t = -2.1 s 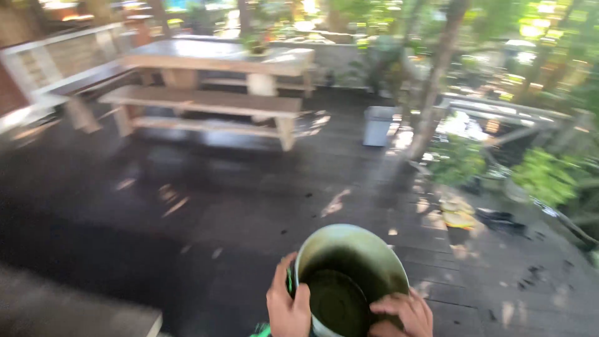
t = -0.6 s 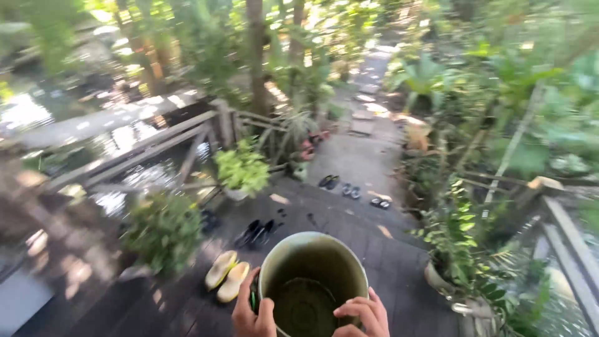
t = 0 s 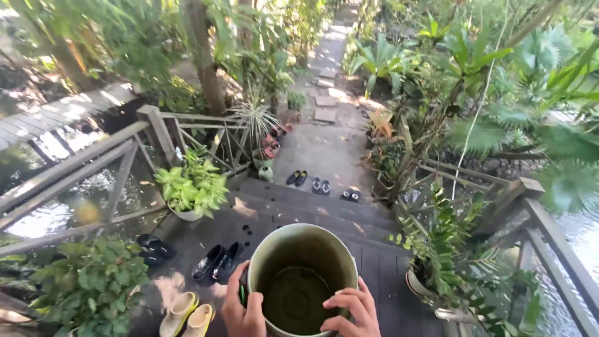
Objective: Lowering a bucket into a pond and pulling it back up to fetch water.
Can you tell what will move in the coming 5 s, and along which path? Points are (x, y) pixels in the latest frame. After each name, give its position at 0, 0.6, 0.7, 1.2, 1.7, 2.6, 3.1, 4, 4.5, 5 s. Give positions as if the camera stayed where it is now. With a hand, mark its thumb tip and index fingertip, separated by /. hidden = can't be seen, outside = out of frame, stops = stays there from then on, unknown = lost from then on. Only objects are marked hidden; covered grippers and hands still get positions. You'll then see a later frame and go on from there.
plastic bucket: (302, 279) (312, 213) (311, 201) (301, 163) (295, 139) (277, 106) (278, 106) (269, 110) (240, 115) (243, 122)
green rope: (241, 293) (266, 221) (268, 209) (304, 194) (298, 168) (307, 141) (308, 140) (298, 138) (273, 137) (273, 142)
left hand: (256, 297)/(250, 265) (274, 219)/(267, 196) (276, 209)/(270, 188) (275, 179)/(265, 165) (275, 157)/(263, 146) (261, 121)/(249, 112) (260, 121)/(249, 112) (252, 123)/(241, 114) (216, 132)/(206, 124) (222, 134)/(213, 127)
right hand: (328, 329)/(331, 327) (319, 260)/(333, 250) (317, 244)/(330, 234) (317, 190)/(324, 178) (315, 159)/(318, 148) (299, 126)/(300, 116) (298, 124)/(299, 113) (288, 127)/(288, 116) (273, 127)/(267, 112) (262, 135)/(262, 129)

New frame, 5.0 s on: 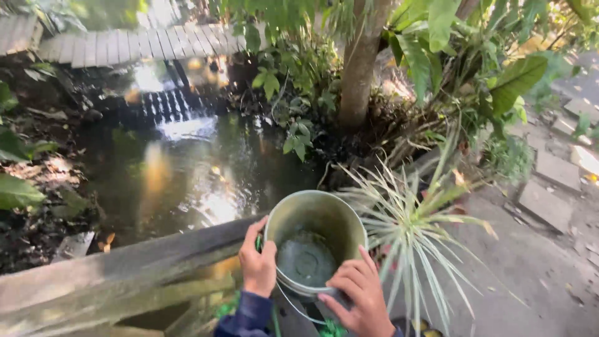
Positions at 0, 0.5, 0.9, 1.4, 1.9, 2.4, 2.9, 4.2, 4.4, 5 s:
plastic bucket: (314, 242) (315, 211) (309, 199) (298, 190) (284, 223) (208, 222) (183, 132) (187, 249) (239, 252) hidden
green rope: (329, 329) (335, 288) (330, 279) (343, 251) (306, 233) (217, 260) (60, 102) (224, 218) (258, 232) (258, 231)
left hand: (268, 242)/(266, 219) (263, 206)/(260, 187) (261, 200)/(256, 179) (259, 200)/(245, 181) (305, 258)/(294, 226) (172, 241)/(147, 213) (15, 100)/(13, 113) (223, 229)/(222, 230) (241, 262)/(240, 264) (261, 230)/(260, 233)
right hand: (322, 296)/(331, 286) (333, 281)/(330, 260) (324, 270)/(327, 262) (340, 248)/(346, 235) (301, 233)/(301, 216) (203, 178)/(189, 153) (198, 97)/(205, 108) (233, 197)/(231, 199) (275, 198)/(271, 200) (255, 239)/(252, 237)

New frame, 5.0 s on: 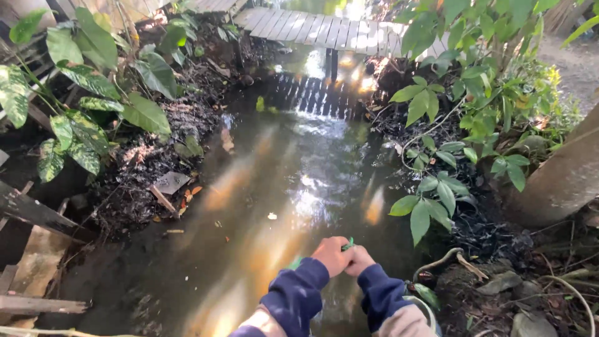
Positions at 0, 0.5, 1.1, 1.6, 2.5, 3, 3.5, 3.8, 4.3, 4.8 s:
plastic bucket: hidden hidden hidden hidden (243, 158) (244, 201) (272, 219) (278, 231) (278, 233) (275, 244)
green rope: (347, 245) (340, 237) (343, 265) (333, 264) (312, 134) (302, 247) (313, 286) (312, 283) (299, 263) (300, 279)
left hand: (354, 250)/(350, 250) (347, 242)/(342, 244) (299, 264)/(296, 263) (319, 282)/(308, 278) (299, 144)/(302, 161) (304, 227)/(303, 239) (297, 268)/(293, 272) (293, 271)/(289, 273) (293, 269)/(294, 260) (302, 257)/(281, 230)
right hand: (339, 249)/(337, 245) (339, 228)/(335, 230) (380, 248)/(381, 248) (336, 264)/(333, 265) (323, 128)/(304, 131) (307, 257)/(311, 266) (322, 310)/(322, 309) (320, 305)/(321, 307) (306, 272)/(307, 280) (286, 214)/(288, 224)

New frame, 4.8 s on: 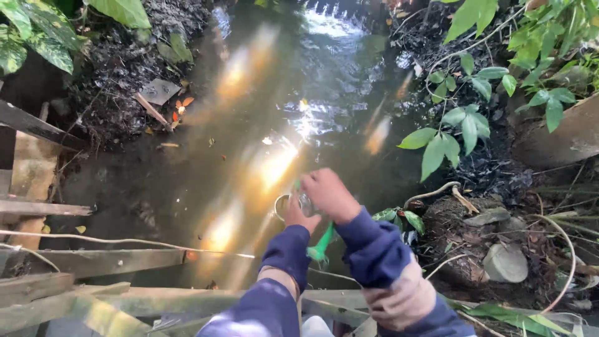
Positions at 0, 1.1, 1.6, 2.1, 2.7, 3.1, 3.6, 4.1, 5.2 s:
plastic bucket: (290, 207) (361, 292) (337, 261) (351, 241) (375, 317) (417, 319) outside outside outside
green rope: (321, 243) (298, 53) (451, 285) (431, 210) (469, 246) (498, 249) outside outside (573, 332)
left hand: (319, 214)/(294, 187) (258, 51)/(286, 126) (372, 234)/(378, 227) (410, 177)/(411, 196) (479, 180)/(444, 201) (526, 178)/(497, 211) outside outside outside/(586, 333)
right hand: (304, 179)/(306, 188) (352, 250)/(349, 256) (437, 191)/(417, 218) (407, 189)/(393, 185) (372, 251)/(373, 240) (416, 254)/(404, 241) outside outside outside/(595, 334)

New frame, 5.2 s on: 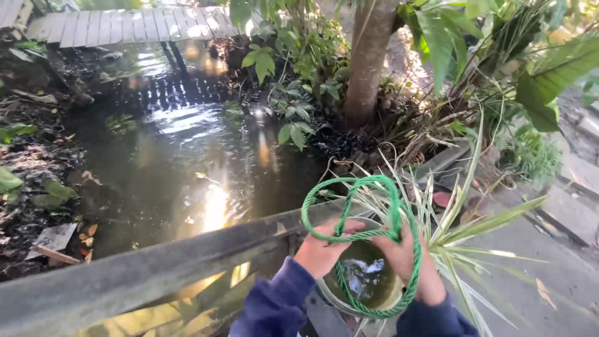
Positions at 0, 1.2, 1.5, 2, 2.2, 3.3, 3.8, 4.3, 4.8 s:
plastic bucket: (363, 273) (300, 166) (274, 180) outside outside outside hidden hidden hidden
green rope: (365, 234) (282, 141) (253, 161) outside outside outside hidden hidden hidden
left hand: (352, 239)/(361, 227) (303, 140)/(288, 139) (272, 157)/(260, 158) (179, 325)/(157, 336) outside outside unknown
right hand: (377, 238)/(383, 231) (295, 151)/(292, 154) (266, 167)/(266, 170) (172, 335)/outside outside outside unknown

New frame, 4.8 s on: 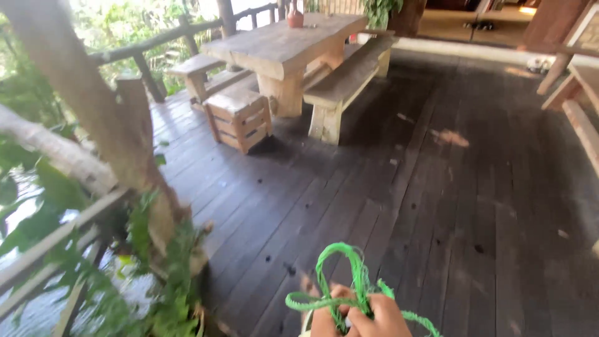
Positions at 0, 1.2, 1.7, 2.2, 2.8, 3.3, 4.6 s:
plastic bucket: (311, 328) hidden (233, 136) (199, 116) (182, 94) (154, 60) (165, 38)
green rope: (344, 290) (271, 158) (243, 124) (203, 104) (185, 90) (159, 52) (166, 28)
left hand: (361, 306)/(360, 298) (281, 172)/(281, 166) (250, 130)/(250, 125) (214, 112)/(213, 109) (196, 109)/(197, 107) unknown
right hand: (354, 307)/(347, 307) (275, 159)/(267, 158) (250, 126)/(241, 128) (205, 100)/(202, 102) (185, 84)/(181, 87) (161, 53)/(158, 56) (165, 25)/(164, 27)

